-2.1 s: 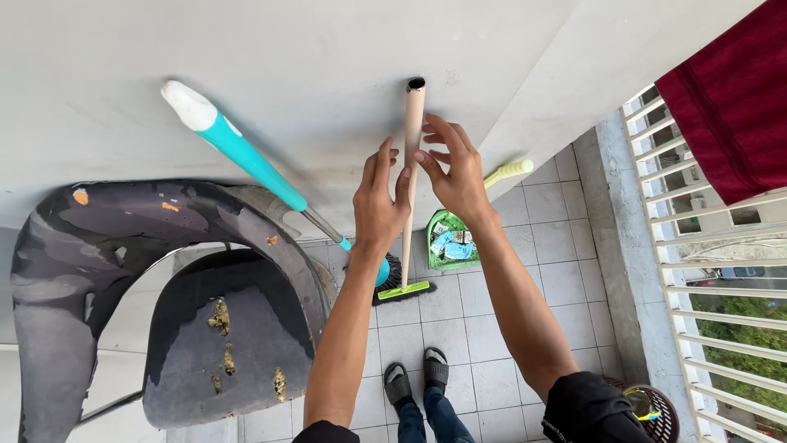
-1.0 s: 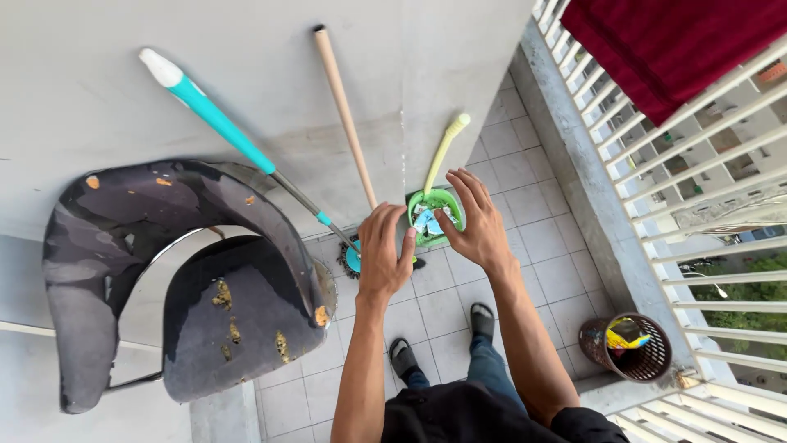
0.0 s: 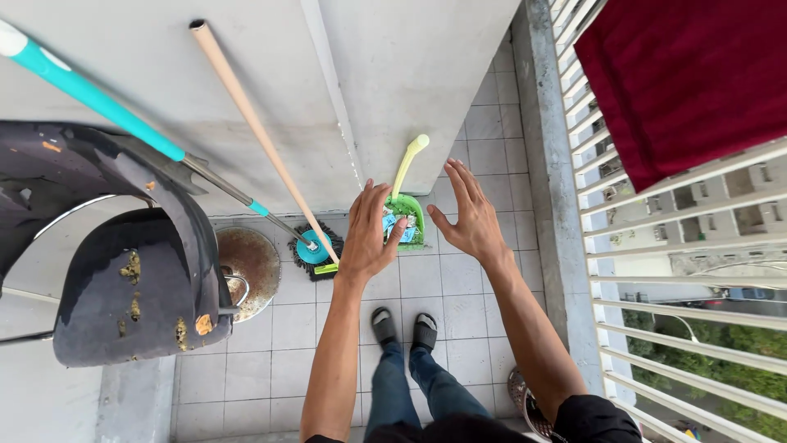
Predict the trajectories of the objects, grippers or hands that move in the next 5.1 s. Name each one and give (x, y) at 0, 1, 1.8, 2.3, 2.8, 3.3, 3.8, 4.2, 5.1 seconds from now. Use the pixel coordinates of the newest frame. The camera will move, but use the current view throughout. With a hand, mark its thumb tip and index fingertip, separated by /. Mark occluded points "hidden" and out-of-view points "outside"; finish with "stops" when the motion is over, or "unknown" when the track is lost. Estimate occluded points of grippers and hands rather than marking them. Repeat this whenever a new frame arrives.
green dustpan with long pale yellow handle: (403, 213) (403, 213) (403, 213) (414, 223) (433, 228) (458, 237) (461, 253) (472, 264) (514, 293)
litter of blue wrappers and small cartons: (396, 226) (396, 226) (396, 226) (408, 237) (430, 239) (454, 249) (457, 262) (467, 271) (514, 310)
left hand: (407, 221)/(389, 188) (413, 160)/(406, 139) (412, 156)/(409, 140) (420, 162)/(419, 148) (439, 165)/(440, 147) (475, 174)/(474, 158) (505, 191)/(505, 169) (538, 208)/(540, 189) (627, 277)/(635, 251)
right hand: (430, 209)/(447, 165) (426, 153)/(439, 122) (416, 150)/(424, 130) (427, 152)/(424, 138) (448, 155)/(444, 138) (486, 167)/(481, 146) (512, 190)/(512, 161) (544, 208)/(559, 174) (630, 272)/(652, 251)

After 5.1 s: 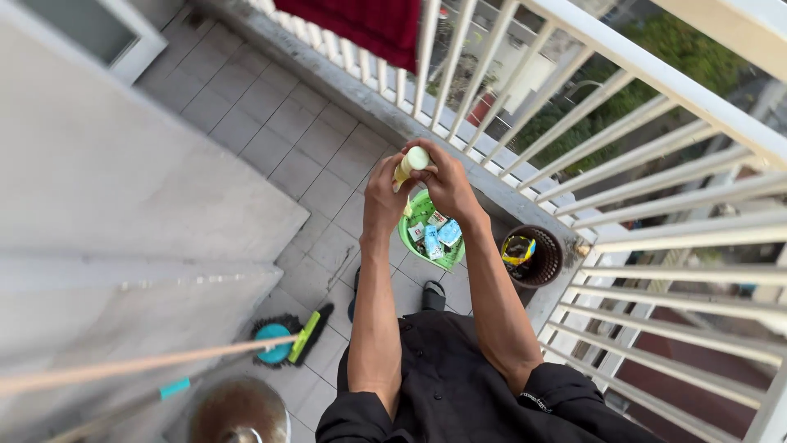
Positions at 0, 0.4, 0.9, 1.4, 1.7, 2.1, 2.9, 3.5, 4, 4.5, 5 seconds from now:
green dustpan with long pale yellow handle: (427, 221) (439, 204) (445, 210) (466, 227) (484, 236) (505, 252) (521, 227) (544, 242) (547, 253) (554, 236) (555, 224)
litter of blue wrappers and small cartons: (437, 234) (446, 220) (444, 220) (466, 234) (484, 243) (508, 258) (518, 240) (555, 237) (556, 247) (564, 237) (561, 232)
left hand: (420, 175)/(406, 153) (445, 164)/(443, 140) (467, 182)/(476, 157) (497, 209)/(513, 176) (511, 228)/(533, 195) (528, 243)/(562, 213) (531, 243)/(566, 229) (528, 253)/(560, 245) (528, 268)/(560, 259) (536, 233)/(570, 237) (531, 209)/(562, 216)
right hand: (416, 173)/(409, 146) (444, 159)/(442, 126) (466, 171)/(486, 147) (503, 195)/(520, 176) (529, 222)/(546, 192) (548, 225)/(570, 209) (564, 241)/(575, 232) (536, 266)/(528, 254) (531, 273)/(534, 265) (540, 251)/(542, 240) (527, 237)/(526, 229)

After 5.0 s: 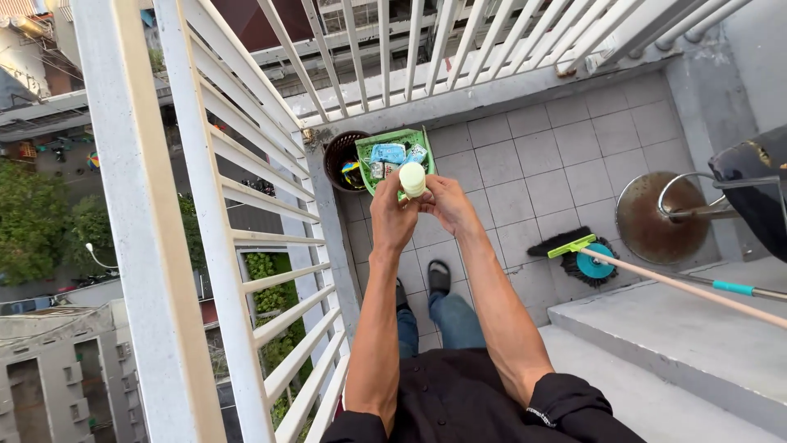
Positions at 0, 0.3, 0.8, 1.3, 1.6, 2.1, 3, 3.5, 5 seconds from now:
green dustpan with long pale yellow handle: (396, 166) (387, 152) (382, 144) (387, 147) (392, 143) (394, 140) (381, 137) (380, 136) (371, 131)
litter of blue wrappers and small cartons: (395, 156) (385, 140) (380, 134) (386, 139) (390, 135) (390, 131) (374, 132) (374, 131) (360, 131)
left hand: (427, 192)/(411, 166) (425, 191)/(406, 169) (428, 182)/(410, 162) (410, 180)/(413, 163) (407, 162)/(415, 173) (420, 168)/(421, 183) (407, 193)/(407, 192) (401, 202)/(406, 197) (391, 206)/(393, 195)
right hand: (423, 176)/(412, 182) (420, 177)/(417, 178) (417, 170)/(407, 173) (423, 169)/(412, 173) (418, 170)/(410, 177) (417, 176)/(407, 181) (405, 188)/(405, 191) (402, 190)/(402, 192) (389, 191)/(401, 174)

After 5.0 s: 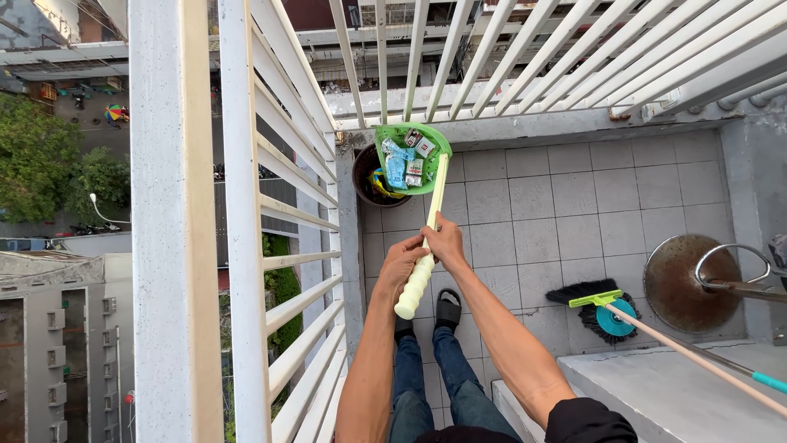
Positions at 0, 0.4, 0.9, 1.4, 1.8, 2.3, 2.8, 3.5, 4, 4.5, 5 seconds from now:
green dustpan with long pale yellow handle: (417, 162) (413, 156) (411, 155) (408, 151) (405, 145) (403, 143) (400, 140) (403, 140) (401, 144) (400, 143) (399, 132)
litter of blue wrappers and small cartons: (405, 160) (402, 156) (401, 161) (400, 159) (395, 161) (394, 165) (391, 171) (390, 177) (389, 183) (386, 181) (387, 176)
left hand: (427, 250)/(429, 235) (431, 244)/(429, 229) (430, 243)/(427, 227) (427, 247)/(430, 230) (427, 249)/(433, 232) (426, 248)/(433, 235) (425, 249)/(432, 240) (426, 239)/(433, 232) (425, 229)/(433, 223) stops
right hand: (425, 229)/(439, 211) (422, 224)/(437, 206) (421, 221)/(434, 203) (418, 224)/(429, 204) (417, 226)/(426, 204) (416, 227)/(424, 205) (415, 230)/(422, 207) (416, 221)/(424, 201) (417, 214)/(425, 193) stops

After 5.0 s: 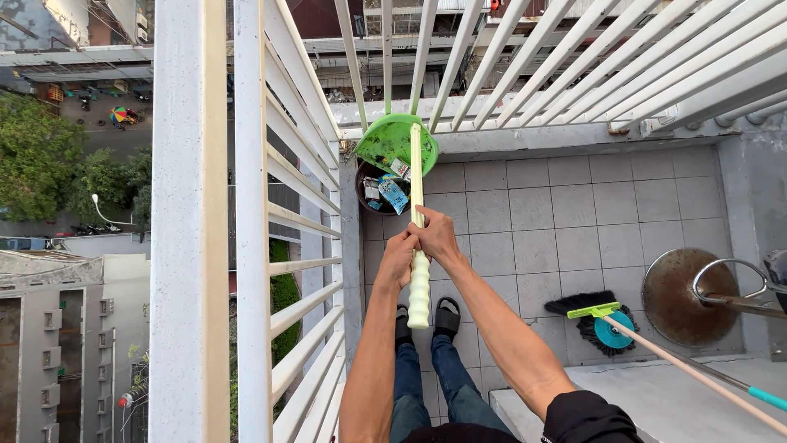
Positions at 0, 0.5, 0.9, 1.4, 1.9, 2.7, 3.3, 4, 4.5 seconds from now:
green dustpan with long pale yellow handle: (401, 145) (399, 151) (395, 147) (392, 146) (395, 145) (392, 150) (404, 154) (446, 188) (466, 217)
left hand: (419, 242)/(427, 235) (417, 239)/(426, 231) (419, 239)/(427, 230) (418, 248)/(426, 231) (417, 250)/(424, 231) (417, 247)/(425, 230) (425, 242)/(433, 230) (462, 243)/(468, 231) (494, 254)/(499, 244)
right hand: (411, 224)/(419, 204) (410, 223)/(420, 204) (411, 223)/(420, 203) (408, 229)/(417, 208) (407, 231)/(416, 211) (406, 229)/(414, 210) (417, 225)/(426, 208) (461, 221)/(462, 213) (491, 229)/(486, 227)

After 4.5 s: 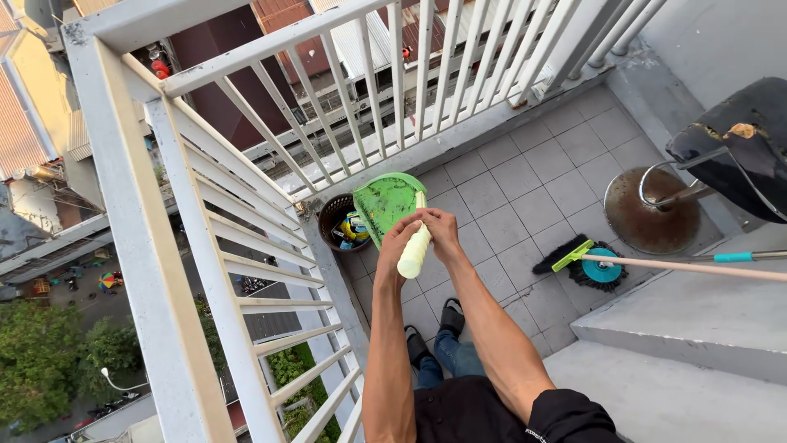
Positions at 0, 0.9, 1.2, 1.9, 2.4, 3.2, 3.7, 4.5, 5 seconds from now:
green dustpan with long pale yellow handle: (392, 207) (451, 256) (469, 248) (514, 225) (516, 198) (533, 176) (555, 210) (600, 271) (622, 275)
left hand: (417, 221)/(421, 214) (460, 199)/(474, 199) (482, 186)/(494, 186) (535, 164)/(544, 169) (558, 148)/(566, 159) (608, 152)/(619, 168) (632, 223)/(657, 214) (702, 298)/(716, 292) (728, 326)/(756, 326)
right hand: (420, 210)/(417, 211) (476, 201)/(466, 213) (500, 201)/(493, 195) (540, 186)/(551, 159) (558, 156)/(575, 140) (591, 173)/(614, 168) (619, 221)/(643, 221) (680, 290)/(705, 297) (709, 317)/(726, 329)

